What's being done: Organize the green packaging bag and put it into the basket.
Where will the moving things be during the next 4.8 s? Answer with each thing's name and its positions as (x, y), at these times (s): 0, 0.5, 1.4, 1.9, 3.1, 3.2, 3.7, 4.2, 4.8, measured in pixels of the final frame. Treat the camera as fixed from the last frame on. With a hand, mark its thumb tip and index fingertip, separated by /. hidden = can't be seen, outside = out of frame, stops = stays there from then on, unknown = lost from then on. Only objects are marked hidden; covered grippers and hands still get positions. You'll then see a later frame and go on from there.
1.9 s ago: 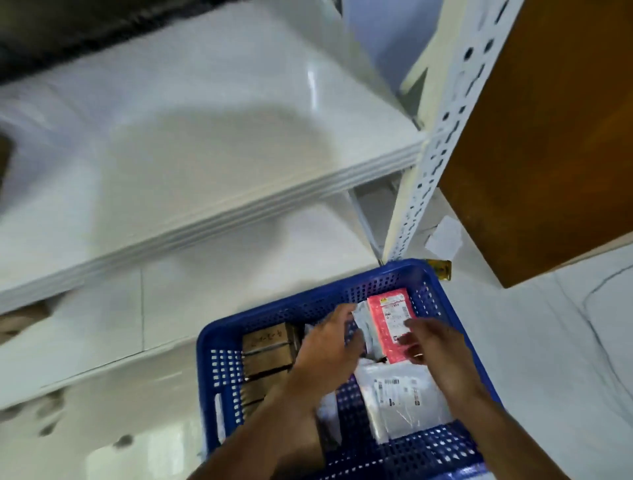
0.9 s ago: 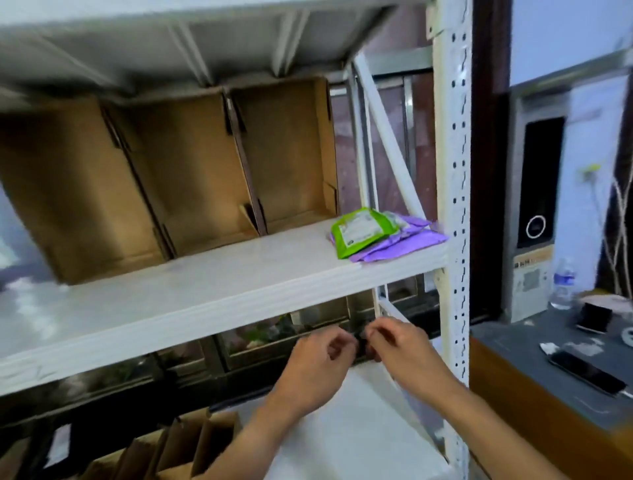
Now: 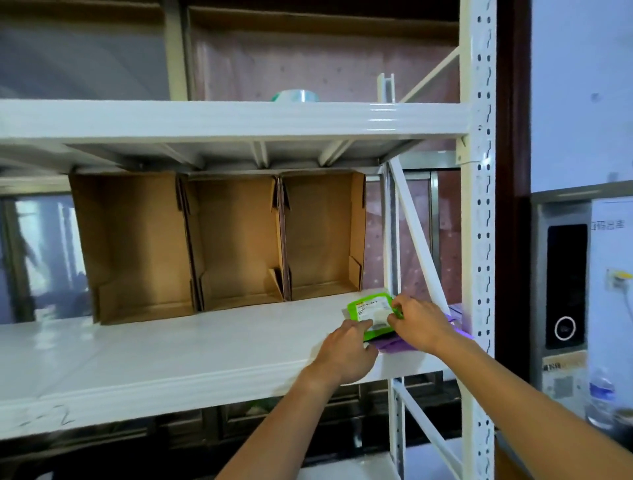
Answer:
green packaging bag: (375, 315) (298, 327) (233, 341) (232, 342) (231, 347) (232, 346) stops
left hand: (372, 344)/(370, 319) (301, 351)/(293, 331) (228, 351)/(230, 328) (223, 349)/(227, 330) (228, 340)/(229, 324) (227, 344)/(227, 327) (209, 329)/(210, 335) (232, 337)/(233, 325) (228, 334)/(225, 327)
right hand: (389, 314)/(392, 304) (310, 341)/(308, 326) (225, 327)/(224, 326) (211, 323)/(221, 324) (228, 340)/(233, 325) (227, 342)/(237, 328) (249, 310)/(256, 304) (240, 336)/(240, 321) (232, 344)/(240, 325)

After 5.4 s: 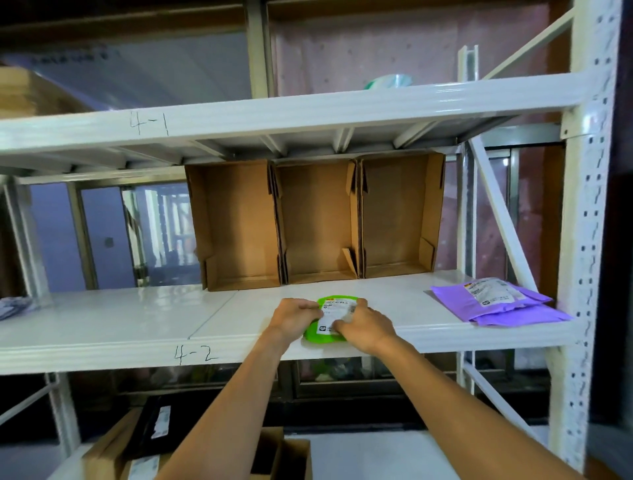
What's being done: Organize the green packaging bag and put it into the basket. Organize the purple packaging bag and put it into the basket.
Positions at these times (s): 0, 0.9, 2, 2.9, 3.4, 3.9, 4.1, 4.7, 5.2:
green packaging bag: (334, 318) (344, 343) outside outside outside outside stops
left hand: (321, 315)/(319, 309) (326, 369)/(315, 353) outside outside outside outside outside outside (521, 444)/(528, 450)
right hand: (331, 322)/(356, 305) (369, 363)/(363, 361) outside outside outside outside outside outside (525, 439)/(518, 433)

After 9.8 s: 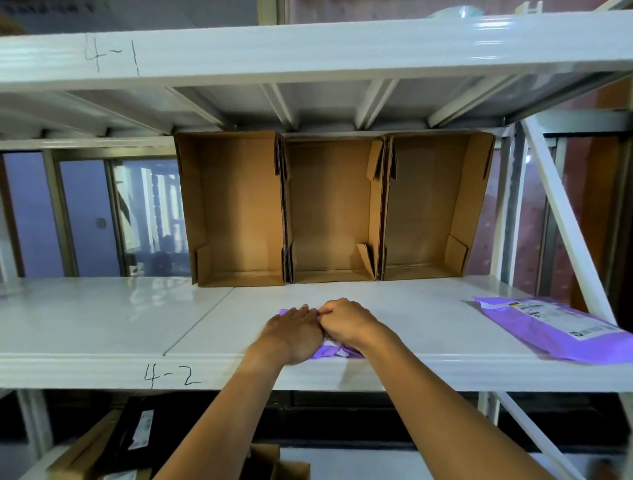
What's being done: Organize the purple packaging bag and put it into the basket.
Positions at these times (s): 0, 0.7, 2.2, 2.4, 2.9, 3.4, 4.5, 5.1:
left hand: (316, 326)/(318, 310) (318, 327)/(311, 312) (301, 324)/(289, 344) (327, 313)/(324, 311) (330, 320)/(328, 319) (320, 322)/(310, 310) (323, 323)/(320, 313) (325, 320)/(323, 305)
right hand: (320, 316)/(316, 321) (326, 314)/(323, 319) (345, 343)/(348, 319) (345, 330)/(350, 327) (335, 306)/(331, 326) (331, 318)/(330, 328) (334, 331)/(334, 330) (331, 305)/(327, 316)

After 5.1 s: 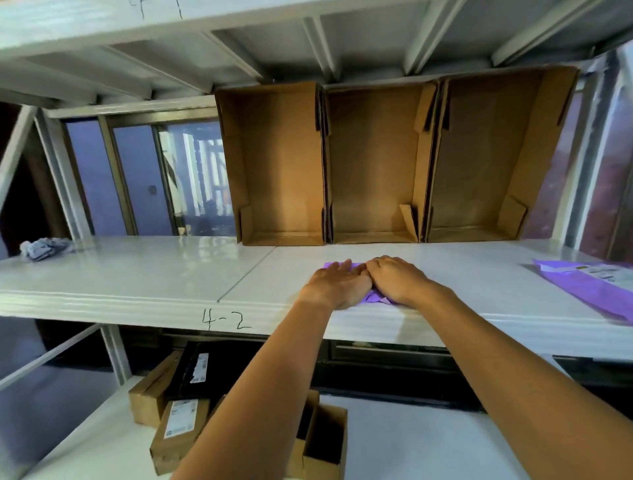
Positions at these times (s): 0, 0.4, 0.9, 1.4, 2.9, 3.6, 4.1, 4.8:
purple packaging bag: (366, 283) (374, 281) (368, 276) (371, 265) outside outside outside outside
left hand: (368, 277)/(365, 263) (347, 264)/(335, 268) (340, 256)/(320, 245) (350, 263)/(318, 261) outside outside outside outside
right hand: (373, 263)/(369, 274) (406, 245)/(412, 243) (378, 257)/(406, 235) (398, 264)/(420, 235) outside outside outside outside

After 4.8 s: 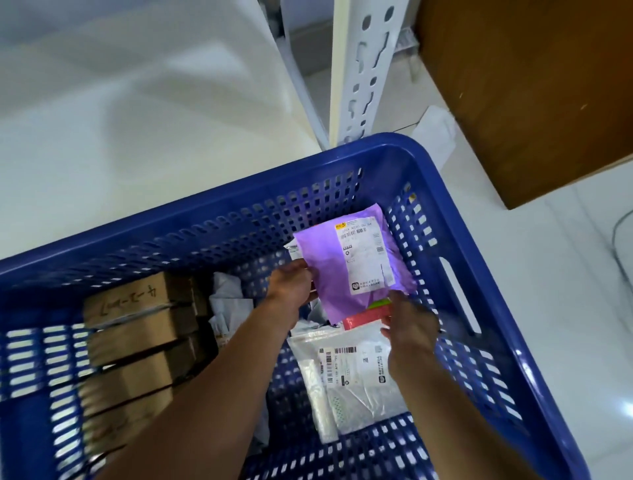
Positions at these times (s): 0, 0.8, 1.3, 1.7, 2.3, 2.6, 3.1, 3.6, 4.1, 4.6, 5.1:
left hand: (314, 278)/(323, 270) (162, 233)/(194, 219) unknown
right hand: (389, 293)/(386, 299) (311, 263)/(329, 210) unknown

